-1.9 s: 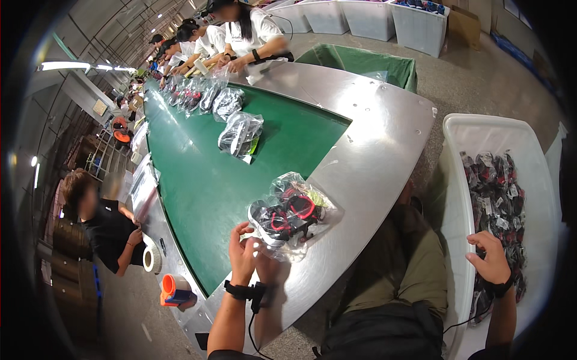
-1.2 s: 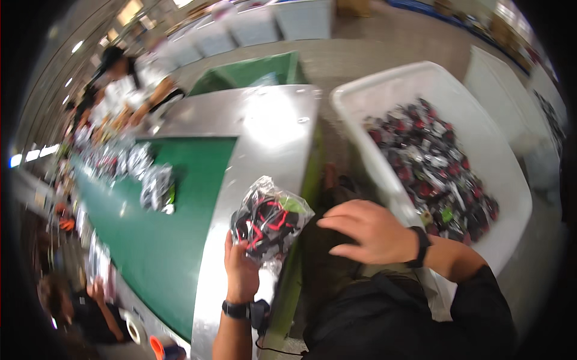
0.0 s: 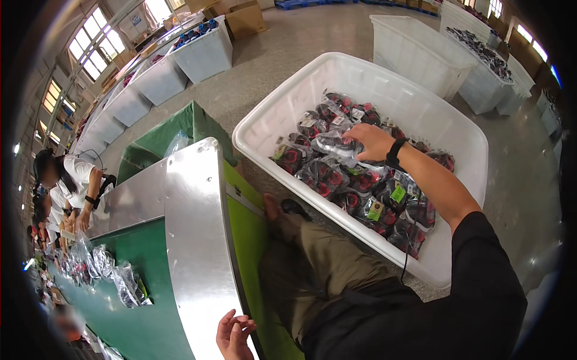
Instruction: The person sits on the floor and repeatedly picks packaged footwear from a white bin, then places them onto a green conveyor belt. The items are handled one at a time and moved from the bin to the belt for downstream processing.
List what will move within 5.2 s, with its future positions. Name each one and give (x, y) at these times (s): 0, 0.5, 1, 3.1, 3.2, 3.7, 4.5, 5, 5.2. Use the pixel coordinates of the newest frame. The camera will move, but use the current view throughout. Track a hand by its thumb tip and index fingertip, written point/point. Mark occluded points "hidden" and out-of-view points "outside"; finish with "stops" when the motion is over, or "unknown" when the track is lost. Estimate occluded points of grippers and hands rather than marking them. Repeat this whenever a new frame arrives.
bagged pair of black and red shoes: (131, 285) (131, 285) (131, 285) (139, 293) (138, 293) (170, 316) (329, 244) (379, 151) (356, 115)
left hand: (237, 324)/(234, 311) (245, 313)/(243, 301) (241, 281)/(249, 268) (195, 295)/(192, 279) (194, 296)/(192, 279) (180, 310)/(186, 286) (313, 247)/(346, 228) (287, 275)/(296, 261) (250, 294)/(261, 284)
right hand: (359, 155)/(347, 137) (364, 195)/(360, 186) (343, 229)/(334, 223) (141, 282)/(143, 270) (142, 283)/(142, 269) (189, 295)/(166, 307) (369, 275)/(353, 240) (402, 163)/(394, 140) (385, 133)/(379, 111)

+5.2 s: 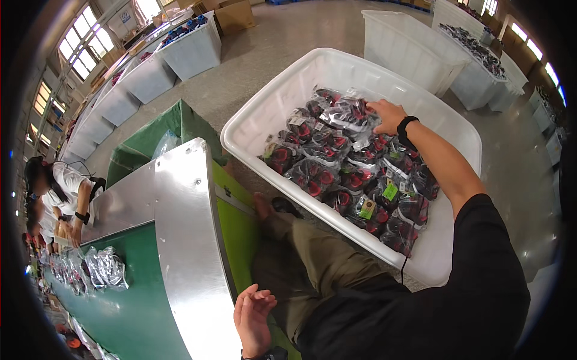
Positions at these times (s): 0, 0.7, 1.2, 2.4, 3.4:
left hand: (245, 298)/(255, 288) (293, 264)/(299, 255) (298, 246)/(300, 239) (283, 251)/(289, 246) (280, 253)/(286, 248)
right hand: (377, 131)/(371, 109) (392, 207)/(383, 192) (348, 208)/(341, 202) (345, 192)/(341, 192) (343, 194)/(340, 193)

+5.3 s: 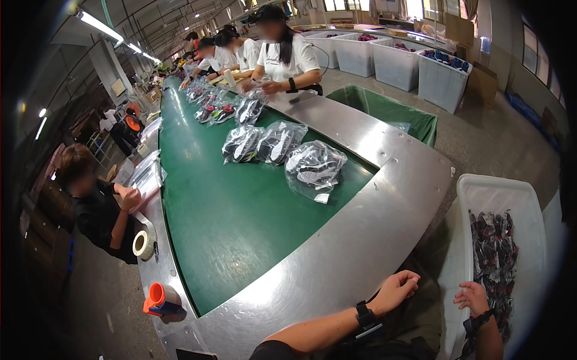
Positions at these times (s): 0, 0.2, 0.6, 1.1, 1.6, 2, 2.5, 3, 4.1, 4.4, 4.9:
bagged pair of black and red shoes: (315, 168) (315, 168) (315, 168) (315, 168) (315, 168) (315, 168) (314, 171) (370, 213) (416, 260) (472, 270) (519, 290)
left hand: (417, 278)/(419, 281) (416, 277)/(417, 280) (414, 278)/(417, 277) (414, 275)/(418, 273) (387, 241)/(397, 237) (370, 225)/(384, 221) (367, 225)/(380, 220) (336, 217)/(373, 208) (377, 244)/(401, 251) (381, 249)/(403, 250) (366, 232)/(386, 234)
right hand: (465, 289)/(462, 286) (465, 288)/(462, 286) (464, 287)/(461, 285) (464, 285)/(461, 284) (449, 207)/(442, 207) (354, 168)/(364, 158) (340, 190)/(341, 164) (405, 218)/(384, 204) (416, 298)/(430, 261) (471, 306)/(487, 282) (523, 304)/(530, 285)

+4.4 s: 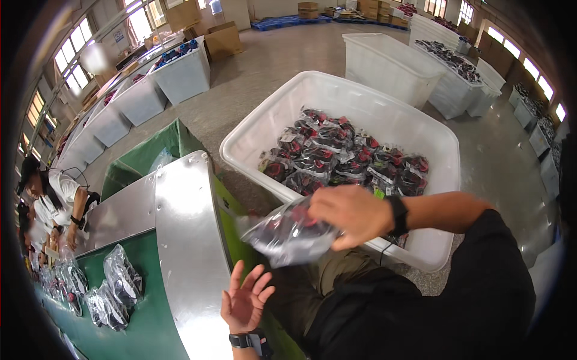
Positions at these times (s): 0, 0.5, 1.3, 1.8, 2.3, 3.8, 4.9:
bagged pair of black and red shoes: (288, 232) (379, 152) (376, 153) hidden hidden hidden hidden
bagged pair of black and red shoes: (123, 274) (123, 274) (123, 274) (123, 274) (123, 274) (176, 287) (323, 242)
left hand: (218, 290)/(237, 265) (202, 287)/(216, 269) (200, 287)/(214, 270) (206, 286)/(219, 268) (157, 306)/(158, 300) (164, 309)/(150, 307) (305, 264)/(288, 250)
right hand: (334, 239)/(319, 216) (398, 152)/(386, 136) (370, 153)/(364, 139) (359, 234)/(343, 221) (341, 287)/(322, 277) (351, 292)/(332, 282) (332, 263)/(322, 252)

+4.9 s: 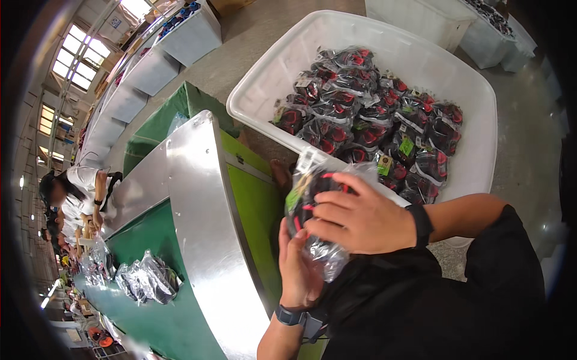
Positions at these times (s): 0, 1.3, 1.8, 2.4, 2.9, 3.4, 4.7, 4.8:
bagged pair of black and red shoes: (158, 277) (158, 277) (178, 264) (215, 266) (294, 222) (413, 147) hidden hidden
bagged pair of black and red shoes: (133, 281) (133, 281) (133, 281) (133, 281) (133, 281) (133, 281) (133, 281) (167, 274)
left hand: (303, 233)/(291, 213) (179, 288)/(170, 287) (172, 283)/(181, 287) (190, 296)/(183, 289) (271, 250)/(260, 235) (304, 259)/(302, 244) (173, 276)/(165, 279) (171, 279)/(162, 282)
right hand: (333, 236)/(320, 223) (413, 150)/(401, 131) (398, 167)/(386, 147) (366, 191)/(349, 172) (310, 264)/(276, 254) (428, 162)/(423, 134) (393, 172)/(378, 155) (392, 174)/(378, 157)

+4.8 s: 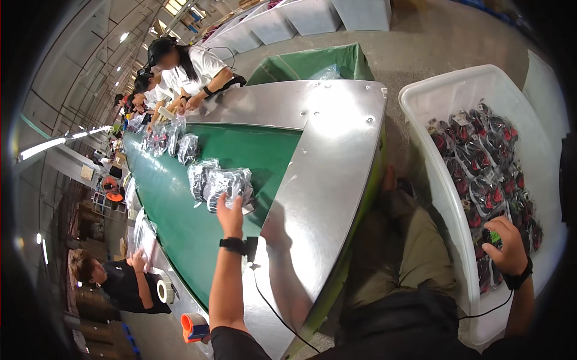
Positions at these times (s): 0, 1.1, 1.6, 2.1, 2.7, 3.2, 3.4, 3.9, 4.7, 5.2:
bagged pair of black and red shoes: (229, 188) (280, 216) (311, 213) (439, 242) (527, 178) (512, 179) hidden hidden hidden hidden
bagged pair of black and red shoes: (202, 178) (202, 178) (202, 178) (202, 178) (202, 178) (202, 178) (202, 178) (220, 188) (239, 191) (251, 215)
left hand: (238, 196)/(225, 193) (250, 226)/(243, 216) (292, 220)/(273, 205) (404, 239)/(404, 225) (367, 254)/(371, 240) (323, 244)/(325, 234) (309, 231)/(309, 220) (236, 199)/(221, 192) (237, 205)/(230, 201) (226, 239)/(227, 232)
right hand: (489, 249)/(491, 228) (472, 263)/(474, 242) (448, 268)/(447, 244) (418, 282)/(418, 243) (528, 202)/(536, 179) (513, 223)/(518, 207) (514, 223)/(516, 214) (494, 230)/(493, 207) (483, 245)/(485, 225) (475, 245)/(474, 222)

